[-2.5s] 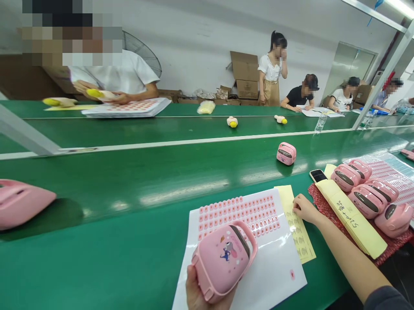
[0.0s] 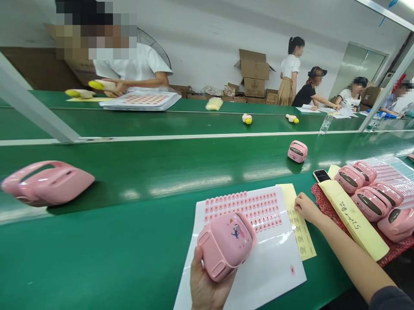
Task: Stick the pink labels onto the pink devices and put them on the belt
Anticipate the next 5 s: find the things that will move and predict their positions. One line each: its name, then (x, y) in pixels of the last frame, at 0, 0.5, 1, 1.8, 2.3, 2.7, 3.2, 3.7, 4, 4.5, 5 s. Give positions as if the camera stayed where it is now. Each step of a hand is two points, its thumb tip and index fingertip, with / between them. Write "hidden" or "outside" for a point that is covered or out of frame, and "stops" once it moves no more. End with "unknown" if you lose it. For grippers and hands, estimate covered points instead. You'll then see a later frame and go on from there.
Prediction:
pink device with handle: (226, 245) (225, 244) (246, 237) (251, 238) (250, 238) (245, 240) (217, 256) (208, 246) (209, 246) (209, 247) (190, 266)
left hand: (205, 247)/(207, 224) (203, 245)/(207, 224) (234, 226)/(232, 214) (244, 225)/(238, 210) (242, 225)/(236, 210) (232, 226)/(239, 217) (189, 259)/(200, 235) (182, 252)/(203, 226) (185, 252)/(207, 226) (189, 253)/(212, 226) (153, 282)/(177, 249)
right hand: (297, 207)/(297, 210) (296, 210)/(297, 210) (281, 217)/(285, 217) (256, 233)/(259, 233) (254, 232)/(256, 232) (262, 200)/(259, 197) (249, 196)/(237, 184) (221, 236)/(236, 209) (226, 233)/(239, 211) (231, 242)/(227, 221) (246, 200)/(247, 179)

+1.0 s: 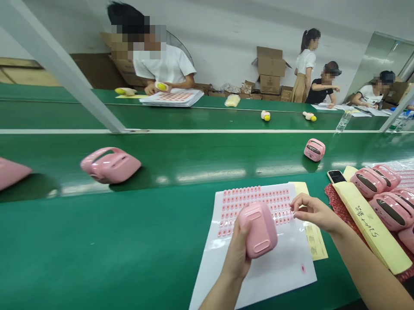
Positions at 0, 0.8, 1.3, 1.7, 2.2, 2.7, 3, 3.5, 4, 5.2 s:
pink device with handle: (258, 229) (263, 231) (262, 230) (257, 232) (231, 243) (224, 233) (226, 233) (225, 234) (209, 248) (245, 257)
left hand: (247, 218)/(245, 206) (257, 218)/(251, 203) (255, 218)/(250, 203) (245, 218)/(252, 210) (207, 244)/(217, 222) (202, 236)/(219, 215) (204, 237)/(222, 215) (207, 238)/(227, 216) (177, 259)/(197, 233) (253, 279)/(228, 241)
right hand: (293, 214)/(296, 215) (268, 227)/(271, 228) (266, 226)/(268, 226) (274, 196)/(271, 192) (261, 190)/(250, 178) (236, 226)/(250, 202) (240, 224)/(252, 204) (245, 233)/(242, 212) (258, 194)/(260, 174) (244, 244)/(238, 206)

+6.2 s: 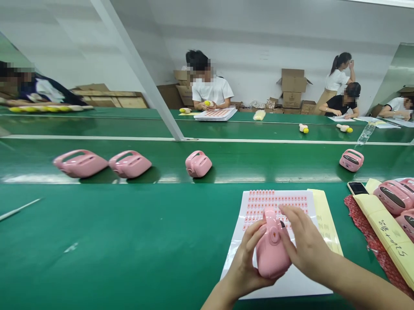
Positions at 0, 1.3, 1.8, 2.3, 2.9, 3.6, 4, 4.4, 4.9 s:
pink device with handle: (273, 246) (302, 159) (310, 159) stops
pink device with handle: (199, 164) (199, 164) (199, 164) (218, 158) (274, 245) (270, 236) (268, 223) (272, 221) (271, 225)
left hand: (277, 267)/(265, 231) (260, 199)/(260, 199) (209, 169)/(196, 169) (221, 162)/(221, 163) (253, 235)/(260, 222) (259, 226)/(263, 215) (256, 210)/(261, 203) (261, 207)/(266, 202) (259, 211)/(263, 203)
right hand: (284, 232)/(277, 207) (306, 161)/(306, 150) (309, 163)/(319, 153) (284, 185)/(294, 172) (291, 228)/(292, 201) (322, 214)/(323, 217) (325, 216)/(325, 219) (322, 215)/(323, 218) (321, 215)/(323, 220)

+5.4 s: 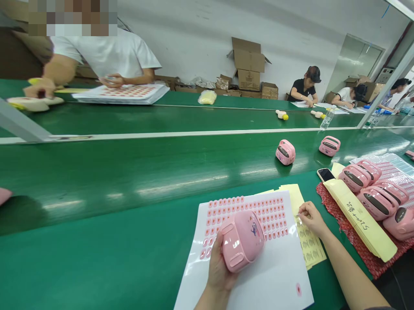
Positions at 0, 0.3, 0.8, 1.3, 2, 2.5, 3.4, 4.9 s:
pink device with handle: (242, 240) (248, 237) (254, 238) (254, 238) (252, 239) (248, 238) (237, 233) (234, 234)
small clear printed sticker: (298, 216) (292, 214) (259, 236) (257, 234) (254, 234) (253, 238) (249, 238) (248, 239)
left hand: (225, 227)/(230, 216) (236, 223)/(240, 214) (245, 223)/(242, 210) (244, 223)/(240, 210) (242, 223)/(239, 210) (239, 223)/(235, 212) (233, 230)/(214, 217) (230, 231)/(210, 218)
right hand: (298, 214)/(301, 215) (292, 213)/(294, 216) (260, 234)/(262, 232) (258, 232)/(260, 231) (257, 230)/(257, 232) (263, 230)/(259, 229) (262, 242)/(262, 227) (259, 241)/(260, 229)

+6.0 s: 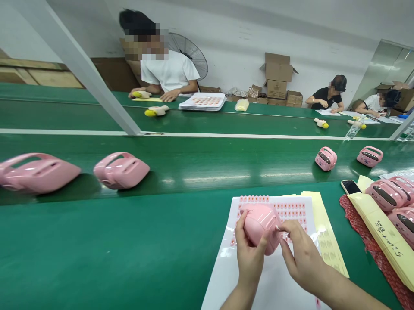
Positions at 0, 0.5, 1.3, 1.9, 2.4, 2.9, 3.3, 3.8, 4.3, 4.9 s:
left hand: (264, 227)/(246, 211) (265, 226)/(248, 211) (264, 227)/(250, 212) (265, 227)/(249, 212) (264, 228)/(247, 213) (264, 228)/(248, 212) (260, 226)/(247, 213) (262, 227)/(249, 212) (261, 223)/(254, 213) (255, 221)/(250, 213)
right hand: (284, 241)/(275, 231) (282, 237)/(274, 228) (285, 229)/(274, 224) (282, 228)/(277, 221) (282, 228)/(276, 218) (281, 229)/(276, 221) (280, 236)/(274, 225) (280, 228)/(274, 217) (281, 234)/(273, 230) (278, 232)/(271, 218)

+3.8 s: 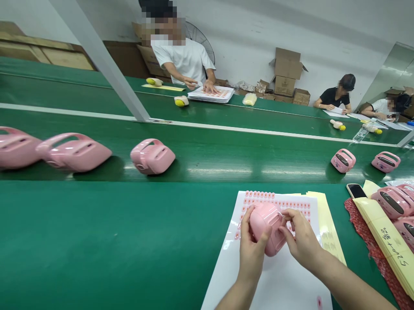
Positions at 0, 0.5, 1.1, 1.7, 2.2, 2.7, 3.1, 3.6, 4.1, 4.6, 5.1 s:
small clear printed sticker: (278, 232) (279, 230) (275, 229) (274, 230) (278, 230) (275, 223) (276, 225) (276, 229) stops
left hand: (267, 222)/(253, 207) (267, 219)/(258, 208) (261, 216)/(254, 207) (262, 216)/(255, 206) (266, 210)/(265, 209) (261, 206)/(261, 205) (262, 207)/(262, 205) (266, 210)/(264, 204) stops
right hand: (284, 225)/(280, 214) (286, 231)/(278, 227) (282, 229)/(277, 215) (280, 227)/(273, 217) (290, 236)/(277, 232) (291, 228)/(286, 212) (286, 230)/(276, 223) (282, 224)/(274, 202) (282, 228)/(274, 205) stops

